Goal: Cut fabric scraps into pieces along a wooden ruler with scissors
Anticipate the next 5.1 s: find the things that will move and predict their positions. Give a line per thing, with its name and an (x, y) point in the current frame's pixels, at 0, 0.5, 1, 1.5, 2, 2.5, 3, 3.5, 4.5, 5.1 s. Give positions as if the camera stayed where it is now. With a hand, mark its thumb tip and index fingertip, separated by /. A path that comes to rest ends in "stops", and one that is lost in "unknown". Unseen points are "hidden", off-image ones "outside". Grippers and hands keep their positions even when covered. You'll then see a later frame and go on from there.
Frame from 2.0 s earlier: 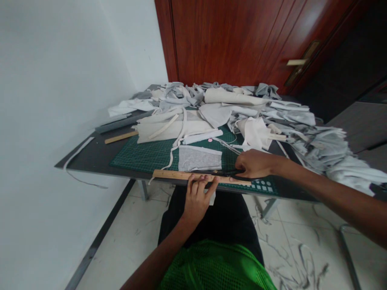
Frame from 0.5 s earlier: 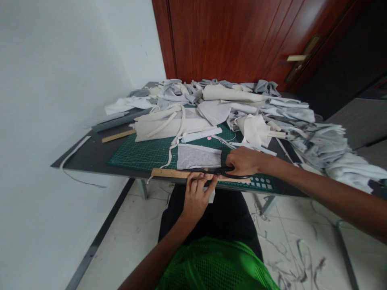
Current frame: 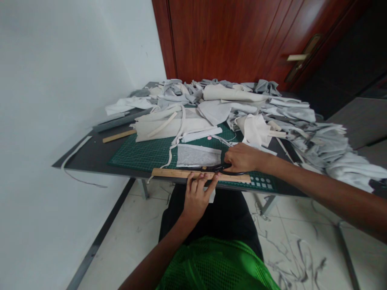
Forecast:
black scissors: (210, 168) (237, 153) (238, 145) (243, 145) stops
wide wooden ruler: (201, 176) (201, 175) (202, 175) (203, 173) (213, 169) (238, 152) (252, 136) (244, 143) (239, 147) (236, 162)
small grey fabric rectangle: (199, 156) (199, 156) (199, 156) (199, 156) (199, 156) (199, 156) (199, 156) (199, 156) (206, 152) (204, 152)
short thin white fabric strip: hidden hidden hidden hidden hidden (202, 167) (200, 171) (222, 137) hidden hidden
left hand: (208, 185)/(218, 176) (211, 187)/(217, 176) (200, 181)/(203, 171) (192, 172)/(191, 169) (190, 167)/(189, 160) (191, 165)/(191, 164) (189, 163)/(190, 169) (218, 121)/(216, 129) (211, 159)/(220, 157) (216, 155)/(214, 152)
right hand: (221, 170)/(232, 167) (244, 159)/(260, 164) (254, 146)/(257, 148) (224, 178)/(224, 174) (252, 171)/(249, 172) (275, 162)/(269, 175) (273, 164)/(268, 170) (265, 164)/(263, 168) (261, 167)/(260, 168) (256, 176)/(259, 172)

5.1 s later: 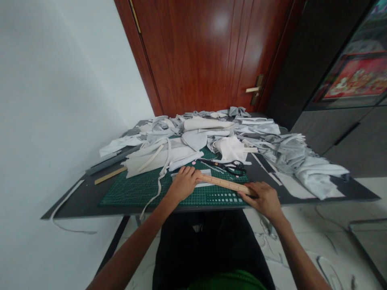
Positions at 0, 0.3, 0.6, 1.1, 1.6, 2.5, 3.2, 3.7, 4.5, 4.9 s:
wide wooden ruler: (220, 182) (220, 185) (218, 184) (219, 186) (216, 188) (215, 186) (213, 190) (206, 188) (152, 162) (151, 163)
small grey fabric rectangle: (192, 177) (192, 177) (193, 178) (193, 178) (196, 177) (199, 175) (199, 175) (199, 175) (199, 175) (205, 177)
left hand: (201, 179)/(200, 176) (198, 178)/(196, 182) (192, 176)/(189, 183) (203, 181)/(189, 188) (191, 182)/(180, 192) (213, 187)/(205, 189) (200, 184)/(192, 191) (186, 179)/(179, 189) (161, 175)/(161, 168) (201, 185)/(204, 187)
right hand: (239, 193)/(243, 188) (238, 193)/(242, 189) (239, 193)/(243, 189) (239, 194)/(243, 189) (239, 195)/(242, 191) (239, 195)/(241, 190) (237, 196)/(241, 192) (240, 194)/(241, 189) (247, 182)/(244, 183) (242, 186)/(239, 182)

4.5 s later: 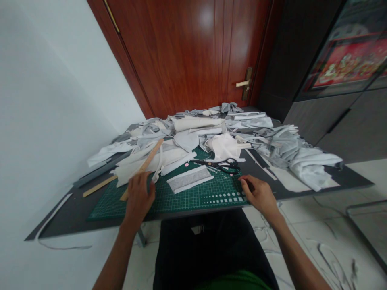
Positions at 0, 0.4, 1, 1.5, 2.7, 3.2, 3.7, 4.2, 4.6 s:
small grey fabric rectangle: (190, 179) (197, 181) (227, 156) hidden hidden hidden hidden hidden hidden
curled light grey fabric sheet: (178, 164) (178, 164) (178, 164) (178, 164) (174, 156) (186, 183) (192, 186) (193, 186) (197, 187)
left hand: (153, 182)/(153, 174) (196, 188)/(198, 190) (168, 178)/(176, 176) (180, 181)/(186, 181) (170, 164)/(168, 168) (188, 174)/(190, 179) (196, 181)/(189, 172) (197, 182)/(190, 173) (200, 186)/(195, 175)
right hand: (242, 181)/(239, 182) (237, 185)/(234, 181) (232, 145)/(230, 144) (246, 168)/(245, 158) (243, 174)/(241, 170) (207, 179)/(207, 200) (205, 176)/(201, 191) unknown

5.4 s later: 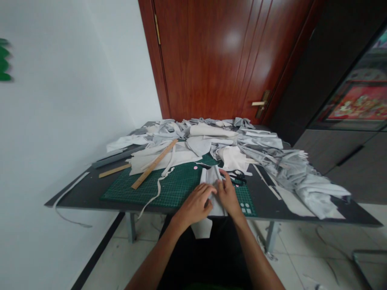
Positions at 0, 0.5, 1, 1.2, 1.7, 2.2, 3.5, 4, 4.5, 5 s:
curled light grey fabric sheet: (212, 190) (204, 193) (214, 192) (212, 193) (208, 195) (204, 196) (192, 195) (191, 196) (196, 194) (196, 194)
left hand: (209, 200)/(217, 194) (176, 185)/(180, 183) (228, 203)/(229, 180) (231, 200)/(225, 179) (196, 211)/(204, 195) (226, 202)/(225, 181) (168, 186)/(172, 176) (170, 188)/(179, 181) (167, 190)/(175, 182) (167, 190)/(172, 183)
right hand: (219, 181)/(218, 171) (217, 188)/(206, 179) (215, 190)/(215, 173) (214, 191)/(211, 175) (211, 189)/(203, 180) unknown

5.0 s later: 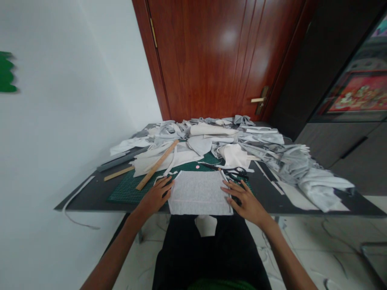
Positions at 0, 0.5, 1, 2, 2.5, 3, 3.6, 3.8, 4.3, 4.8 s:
wide wooden ruler: (158, 164) (158, 164) (158, 164) (158, 164) (162, 168) (182, 123) (179, 149) (179, 149) (205, 153) (185, 151)
curled light grey fabric sheet: (200, 193) (201, 193) (200, 192) (186, 197) (177, 197) (178, 196) (177, 197) (180, 197) (195, 194) (177, 196)
right hand: (228, 199)/(221, 189) (232, 200)/(221, 189) (231, 199)/(221, 189) (178, 174)/(177, 176) (164, 164)/(163, 165) (170, 136)/(170, 140) (171, 168)/(175, 169) (174, 166)/(179, 167) (204, 162)/(208, 165) (178, 169)/(182, 169)

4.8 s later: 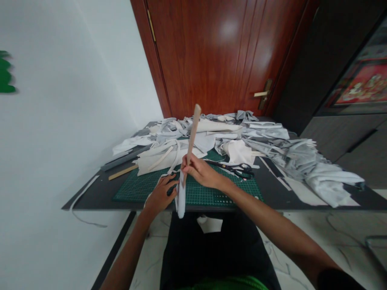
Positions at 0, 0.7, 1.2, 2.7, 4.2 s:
wide wooden ruler: (190, 147) (167, 153) (157, 165) (165, 165) (193, 181)
curled light grey fabric sheet: (181, 193) (186, 197) (190, 197) (192, 199) (209, 195)
right hand: (184, 167)/(187, 166) (169, 171)/(174, 170) (161, 177)/(164, 171) (165, 173)/(170, 167) (192, 187)/(194, 180)

